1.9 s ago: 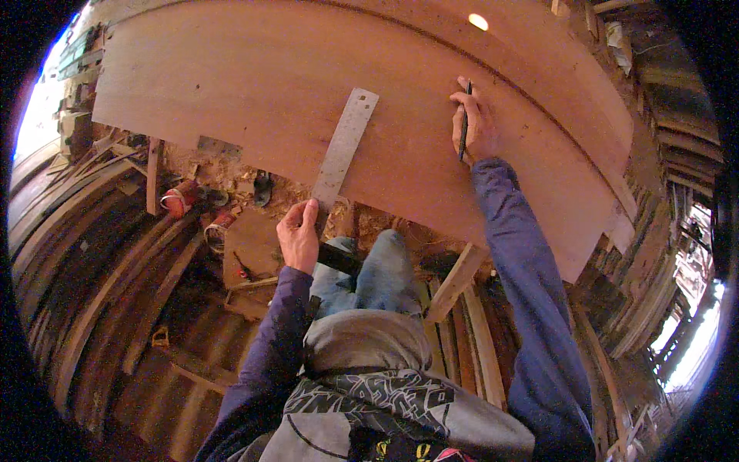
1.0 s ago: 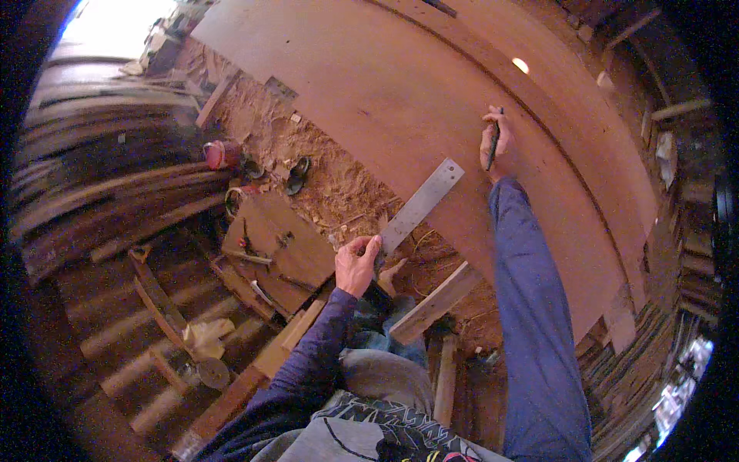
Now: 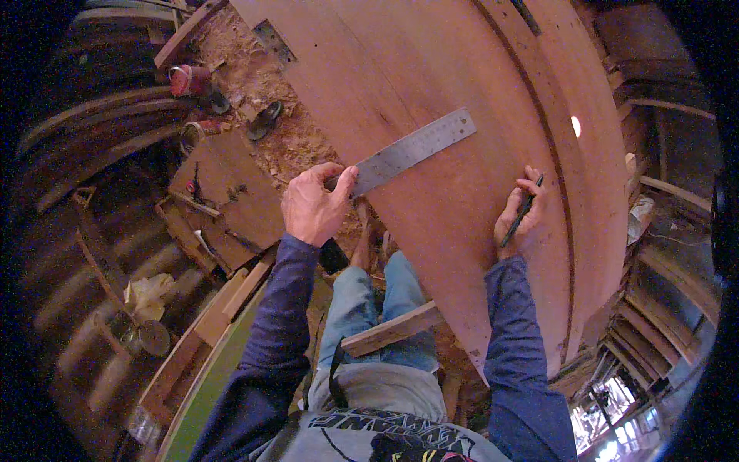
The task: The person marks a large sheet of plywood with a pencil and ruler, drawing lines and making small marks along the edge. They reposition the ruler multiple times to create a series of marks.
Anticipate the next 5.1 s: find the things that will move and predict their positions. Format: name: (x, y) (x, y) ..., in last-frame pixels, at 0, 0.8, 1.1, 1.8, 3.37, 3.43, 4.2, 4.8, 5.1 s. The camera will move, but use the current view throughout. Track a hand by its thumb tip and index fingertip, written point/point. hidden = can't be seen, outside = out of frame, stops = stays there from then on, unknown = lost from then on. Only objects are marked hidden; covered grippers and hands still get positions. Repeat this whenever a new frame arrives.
black pencil: (522, 211) (493, 156) (494, 157) (494, 157) (497, 161) (497, 161) (498, 161) (497, 156) (497, 153)
right hand: (519, 188)/(518, 180) (464, 141)/(473, 130) (464, 143)/(473, 132) (466, 141)/(474, 129) (469, 141)/(478, 130) (468, 140)/(478, 128) (470, 140)/(478, 128) (469, 136)/(477, 124) (472, 132)/(477, 117)

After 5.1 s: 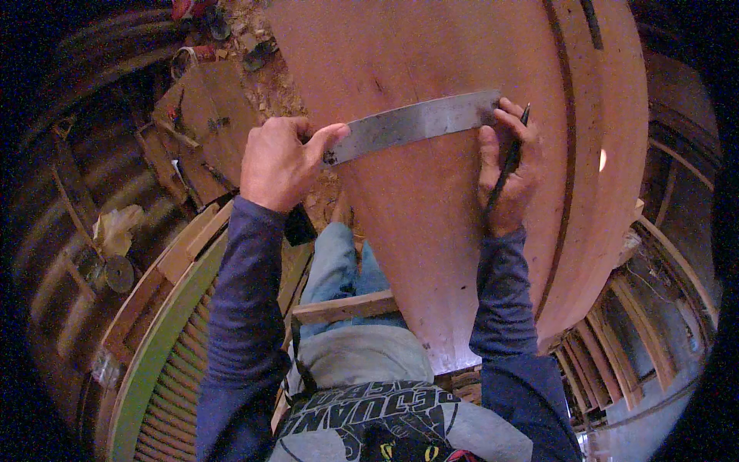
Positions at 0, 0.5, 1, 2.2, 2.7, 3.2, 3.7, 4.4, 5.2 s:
steel try square with black handle: (410, 122) (411, 118) (409, 117) (385, 117) (324, 204) (383, 291) (408, 326) (436, 337) (452, 348)
black pencil: (510, 159) (558, 137) (551, 134) (543, 127) (550, 187) (493, 345) (488, 348) (491, 360) (491, 355)
left hand: (345, 128)/(312, 146) (339, 126)/(304, 143) (337, 123)/(302, 142) (312, 142)/(286, 156) (274, 247)/(268, 256) (332, 311)/(327, 302) (367, 340)/(360, 332) (403, 349)/(395, 341) (423, 354)/(414, 349)
right hand: (487, 126)/(499, 110) (527, 94)/(529, 108) (520, 87)/(526, 113) (521, 85)/(522, 105) (553, 159)/(544, 165) (503, 334)/(508, 324) (498, 340)/(502, 332) (498, 353)/(497, 338) (479, 345)/(487, 347)

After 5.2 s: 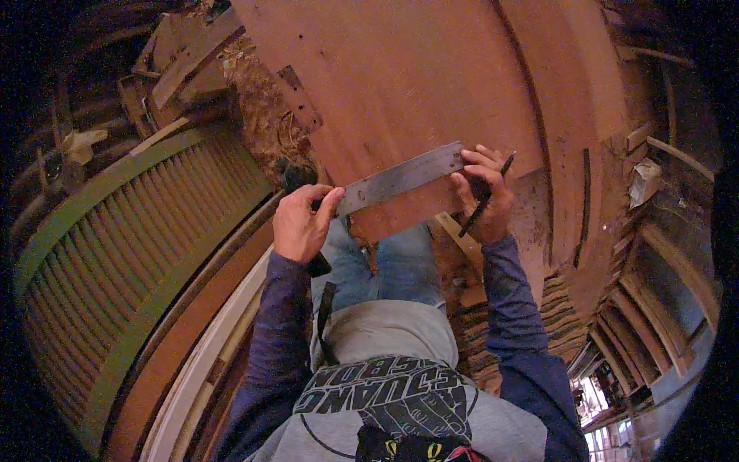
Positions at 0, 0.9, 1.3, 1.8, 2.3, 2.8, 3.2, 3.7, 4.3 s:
steel try square with black handle: (397, 179) (420, 168) (420, 170) (416, 170) stops
black pencil: (487, 194) (504, 187) (506, 187) (501, 188) (499, 184) stops
left hand: (342, 192)/(331, 196) (358, 180)/(337, 193) (359, 181)/(336, 196) (357, 179)/(338, 193) stops
right hand: (455, 176)/(468, 167) (472, 165)/(488, 157) (472, 166)/(489, 158) (470, 163)/(487, 155) (466, 163)/(484, 154) stops

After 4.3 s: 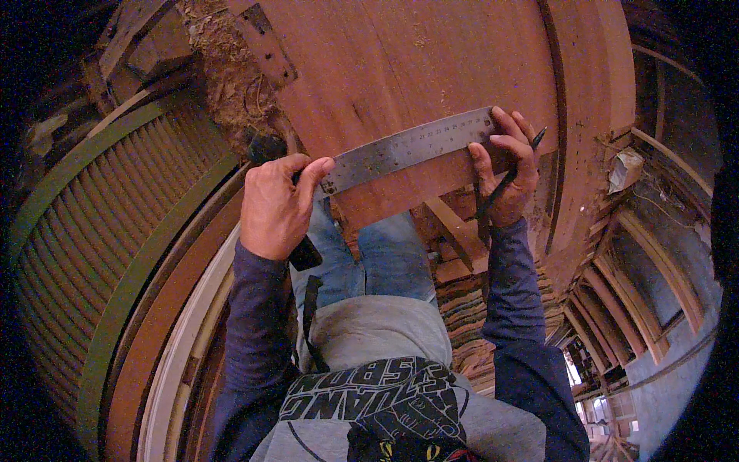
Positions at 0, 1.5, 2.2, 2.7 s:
black pencil: (510, 174) (508, 179) (521, 176) (547, 167)
right hand: (472, 143)/(494, 136) (467, 147)/(491, 140) (495, 162)/(500, 142) (528, 126)/(517, 121)

